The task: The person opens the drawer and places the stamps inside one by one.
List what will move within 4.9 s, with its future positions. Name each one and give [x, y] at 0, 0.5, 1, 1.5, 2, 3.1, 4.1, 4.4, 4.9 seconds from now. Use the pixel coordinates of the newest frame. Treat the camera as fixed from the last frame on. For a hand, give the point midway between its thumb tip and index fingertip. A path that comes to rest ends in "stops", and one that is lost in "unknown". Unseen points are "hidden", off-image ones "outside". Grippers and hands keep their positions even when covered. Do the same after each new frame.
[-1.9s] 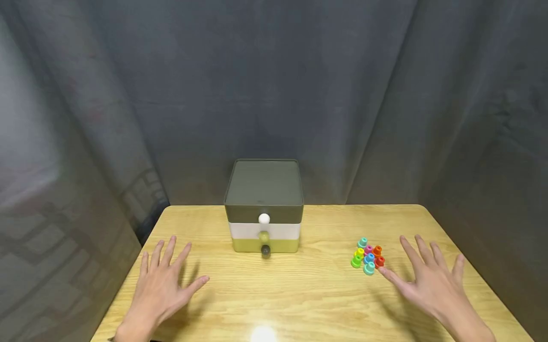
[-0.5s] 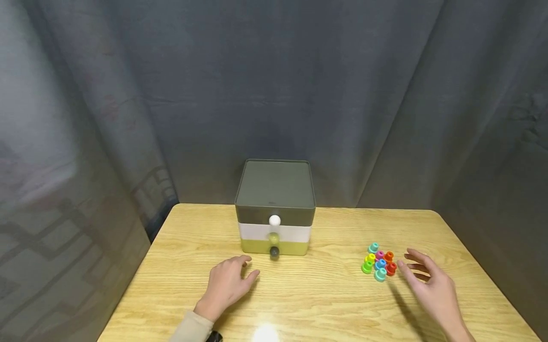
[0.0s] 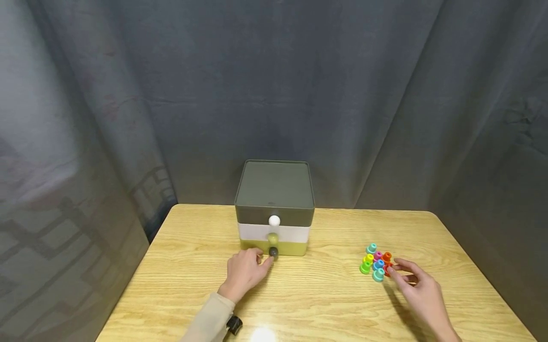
olive green drawer with dark knob: [275, 248] [276, 249] [274, 253] [274, 264] [272, 270] [272, 269] [273, 270] [273, 271] [273, 276]
teal stamp: [378, 276] [378, 276] [378, 276] [377, 275] [377, 274] [374, 267] [305, 251] [287, 255] [266, 265]
left hand: [270, 260] [275, 262] [278, 270] [276, 295] [269, 310] [277, 302] stops
right hand: [398, 267] [393, 270] [388, 270] [385, 273] [385, 275] [381, 268] [310, 254] [291, 256] [267, 265]

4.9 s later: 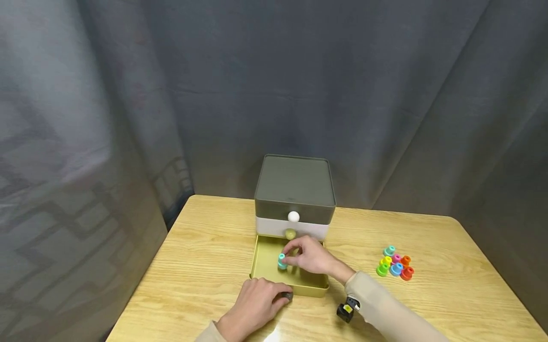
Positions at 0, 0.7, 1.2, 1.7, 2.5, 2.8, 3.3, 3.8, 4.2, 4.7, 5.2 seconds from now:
teal stamp: [283, 261] [266, 266] stops
right hand: [284, 261] [277, 266] [284, 261] [318, 252] [363, 253] [381, 251] [410, 255] [419, 271] [415, 273] [415, 274] [415, 263]

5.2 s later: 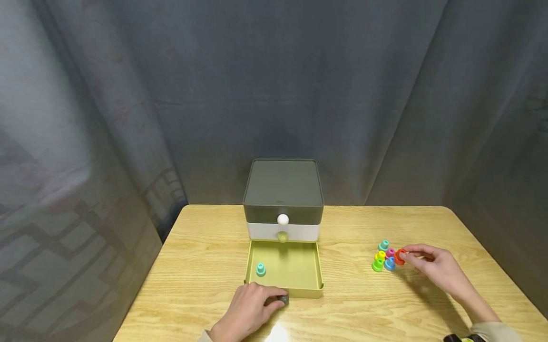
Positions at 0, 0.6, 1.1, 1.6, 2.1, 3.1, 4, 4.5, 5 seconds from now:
red stamp: [400, 257] [376, 244] [345, 242] [314, 252] [285, 263] [276, 268] stops
right hand: [408, 256] [384, 244] [351, 243] [319, 253] [289, 264] [278, 270] [299, 256] [337, 247] [378, 247]

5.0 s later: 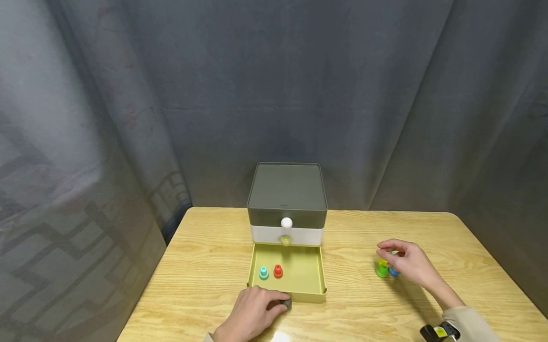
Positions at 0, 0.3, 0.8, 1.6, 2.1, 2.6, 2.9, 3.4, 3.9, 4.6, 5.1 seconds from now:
green stamp: [382, 272] [382, 272] [381, 272] [380, 271] [368, 264] [347, 260] [331, 259] [306, 266] [296, 271] [290, 274] [290, 273]
right hand: [382, 252] [388, 261] [389, 271] [388, 269] [374, 264] [352, 260] [336, 259] [310, 265] [295, 269] [288, 272] [288, 273]

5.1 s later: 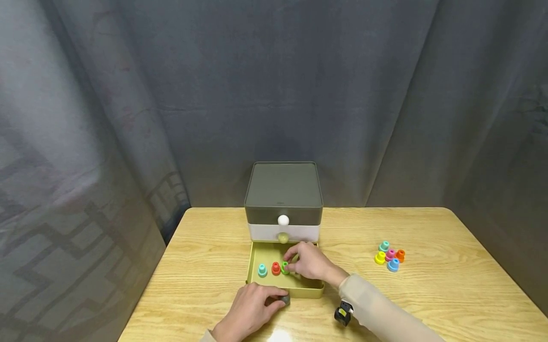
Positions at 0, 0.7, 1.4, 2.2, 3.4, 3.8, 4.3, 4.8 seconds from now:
olive green drawer with dark knob: [285, 278] [285, 277] [286, 265] [285, 257] [288, 249] stops
green stamp: [285, 268] [290, 252] [290, 252] [290, 252] hidden hidden hidden hidden
left hand: [290, 304] [290, 304] [293, 291] [290, 271] [288, 255] [288, 253] [286, 243] [287, 241]
right hand: [286, 270] [291, 257] [343, 261] [358, 288] [355, 299] stops

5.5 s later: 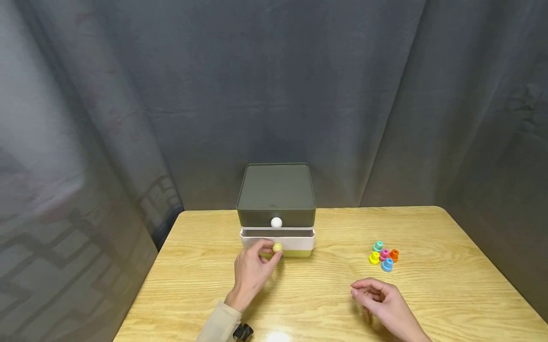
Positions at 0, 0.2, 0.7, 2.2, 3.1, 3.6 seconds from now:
white drawer with green knob: [277, 239] [278, 241] [277, 246] [277, 256] stops
blue stamp: [387, 265] [387, 265] [387, 265] [386, 265] [369, 251] [329, 242]
left hand: [282, 252] [282, 256] [282, 267] [281, 289] stops
right hand: [357, 292] [364, 283] [394, 265] [395, 263] [377, 252] [336, 243]

